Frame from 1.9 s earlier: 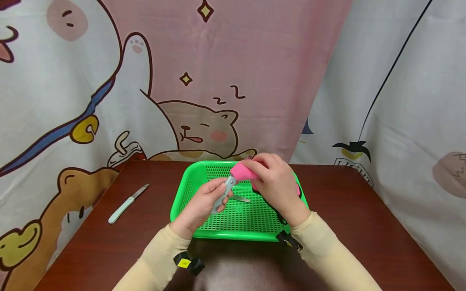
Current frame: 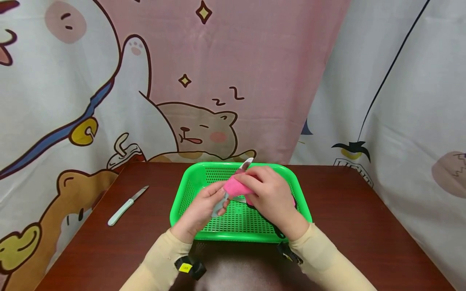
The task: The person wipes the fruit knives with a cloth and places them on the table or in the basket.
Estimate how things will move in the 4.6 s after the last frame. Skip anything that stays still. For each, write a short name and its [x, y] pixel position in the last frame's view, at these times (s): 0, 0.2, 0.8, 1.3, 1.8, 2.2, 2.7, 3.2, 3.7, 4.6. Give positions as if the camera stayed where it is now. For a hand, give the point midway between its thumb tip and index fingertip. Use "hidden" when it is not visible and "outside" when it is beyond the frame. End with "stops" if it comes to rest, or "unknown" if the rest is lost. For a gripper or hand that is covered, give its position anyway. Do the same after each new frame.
fruit knife with pale handle: [225, 196] [227, 193] [231, 188] [233, 190] [233, 188] [228, 195] [227, 199] [232, 191] [233, 192] [225, 185]
pink and black cloth: [238, 188] [240, 185] [254, 174] [263, 169] [255, 176] [241, 187] [240, 188] [251, 178] [262, 173] [271, 177]
right hand: [244, 183] [247, 181] [259, 169] [268, 163] [261, 172] [248, 183] [245, 185] [256, 173] [266, 168] [277, 171]

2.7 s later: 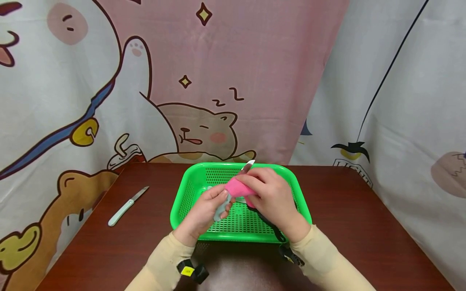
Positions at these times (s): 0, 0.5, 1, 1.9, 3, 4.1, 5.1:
fruit knife with pale handle: [227, 199] [232, 190] [233, 192] [225, 185] [221, 170] [232, 174] [231, 176]
pink and black cloth: [240, 188] [251, 177] [261, 173] [271, 177] [265, 179] [249, 176] [265, 173]
left hand: [237, 192] [239, 193] [240, 195] [232, 187] [223, 172] [234, 175] [232, 177]
right hand: [245, 185] [256, 173] [265, 168] [276, 171] [272, 173] [254, 169] [270, 165]

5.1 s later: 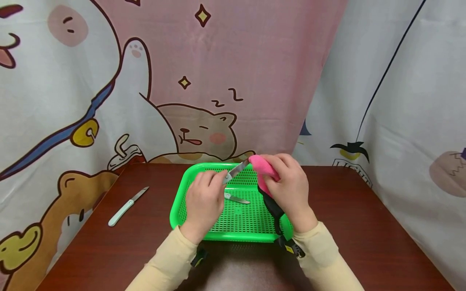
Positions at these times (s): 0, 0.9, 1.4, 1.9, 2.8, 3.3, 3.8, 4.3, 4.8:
pink and black cloth: [264, 173] [244, 182] [258, 174] [268, 171] [243, 186] [241, 186] [248, 181] [265, 175] [287, 180]
left hand: [230, 177] [232, 178] [232, 178] [231, 178] [232, 179] [232, 184] [235, 181] [235, 184] [234, 186]
right hand: [269, 165] [247, 174] [261, 165] [273, 161] [248, 179] [245, 179] [252, 174] [268, 167] [291, 166]

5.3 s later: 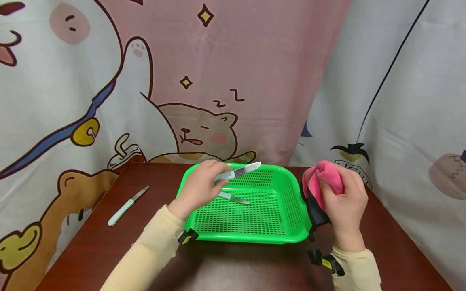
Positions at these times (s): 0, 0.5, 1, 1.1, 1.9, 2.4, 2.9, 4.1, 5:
fruit knife with pale handle: [233, 174] [237, 174] [237, 178] [237, 179] [235, 187] [235, 190] stops
pink and black cloth: [320, 185] [326, 190] [326, 190] [327, 190] [326, 190] [327, 190] stops
left hand: [235, 178] [239, 177] [240, 180] [241, 181] [237, 189] [235, 190] [239, 185] [207, 162] [150, 181]
right hand: [331, 171] [336, 177] [337, 177] [338, 178] [335, 178] [337, 178] stops

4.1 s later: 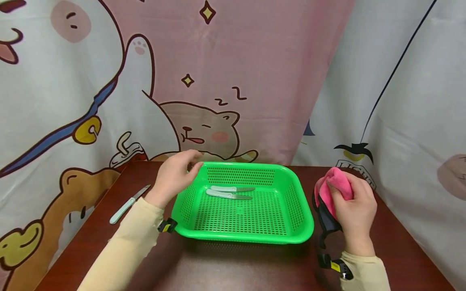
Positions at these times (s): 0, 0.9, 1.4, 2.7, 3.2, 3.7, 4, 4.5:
fruit knife with pale handle: [130, 202] [130, 202] [130, 202] [133, 201] [130, 201] [129, 198] [134, 185] [150, 171]
pink and black cloth: [331, 191] [333, 193] [333, 193] [333, 194] [333, 194] [334, 194] [332, 191] [324, 180]
left hand: [208, 161] [151, 180] [139, 190] [132, 208] [129, 209] [129, 202] [138, 190] [158, 174]
right hand: [342, 179] [342, 181] [342, 182] [343, 183] [344, 183] [343, 183] [341, 180] [329, 166]

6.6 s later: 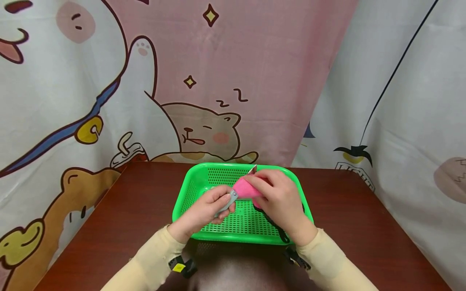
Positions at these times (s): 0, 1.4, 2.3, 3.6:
pink and black cloth: [247, 189] [257, 185] [247, 194] [274, 176]
right hand: [254, 185] [263, 181] [252, 190] [279, 169]

